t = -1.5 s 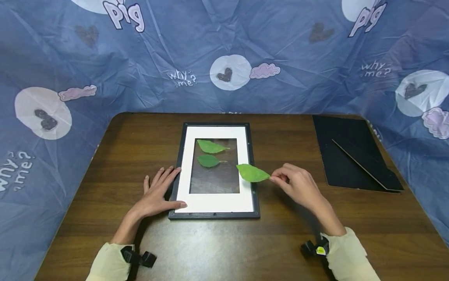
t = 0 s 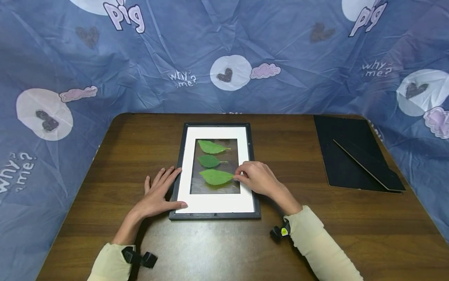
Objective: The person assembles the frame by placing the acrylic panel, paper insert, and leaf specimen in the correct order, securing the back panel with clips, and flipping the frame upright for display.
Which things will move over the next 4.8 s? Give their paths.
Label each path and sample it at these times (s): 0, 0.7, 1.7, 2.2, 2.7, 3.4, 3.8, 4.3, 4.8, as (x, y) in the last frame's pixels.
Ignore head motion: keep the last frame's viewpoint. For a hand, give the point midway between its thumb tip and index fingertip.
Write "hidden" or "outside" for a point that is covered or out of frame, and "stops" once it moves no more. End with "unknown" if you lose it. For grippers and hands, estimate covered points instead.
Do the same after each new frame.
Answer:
right hand: (232, 175) (228, 177) (229, 176) (246, 166) (269, 161) (304, 158) (328, 158) (352, 159) (363, 163)

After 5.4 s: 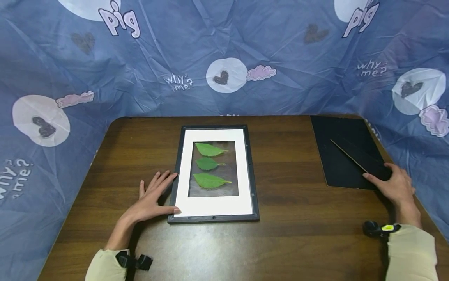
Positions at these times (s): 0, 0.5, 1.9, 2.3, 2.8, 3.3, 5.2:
black back panel with stand: (352, 151) (352, 152) (353, 152) (354, 153) (353, 152) (352, 151) (342, 147)
right hand: (368, 166) (373, 170) (374, 172) (378, 170) (379, 168) (380, 165) (371, 165)

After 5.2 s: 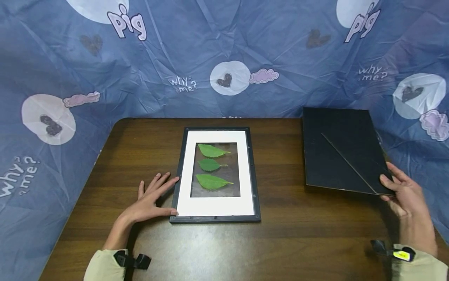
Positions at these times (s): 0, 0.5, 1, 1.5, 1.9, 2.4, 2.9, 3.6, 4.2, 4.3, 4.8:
black back panel with stand: (344, 149) (322, 153) (297, 155) (275, 158) (257, 159) (240, 159) (228, 164) (221, 166) (218, 167) stops
right hand: (372, 168) (352, 173) (330, 173) (309, 173) (290, 175) (271, 174) (258, 177) (249, 177) (245, 179) (245, 180) (242, 184)

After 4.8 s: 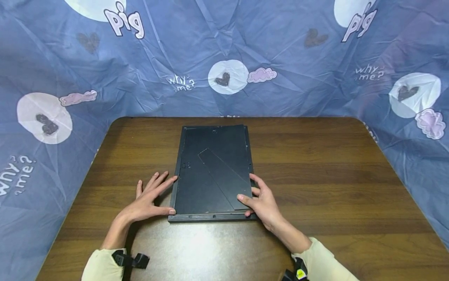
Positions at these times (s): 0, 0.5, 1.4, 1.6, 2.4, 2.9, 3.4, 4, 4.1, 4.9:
right hand: (240, 183) (241, 184) (241, 184) (240, 185) (233, 191) (234, 192) (232, 189) stops

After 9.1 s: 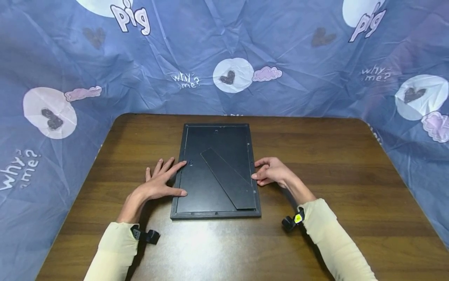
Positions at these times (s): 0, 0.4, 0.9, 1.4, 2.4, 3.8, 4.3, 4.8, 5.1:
right hand: (250, 170) (249, 170) (249, 170) (247, 171) (248, 172) (248, 172) (244, 172) (232, 192) (229, 199)

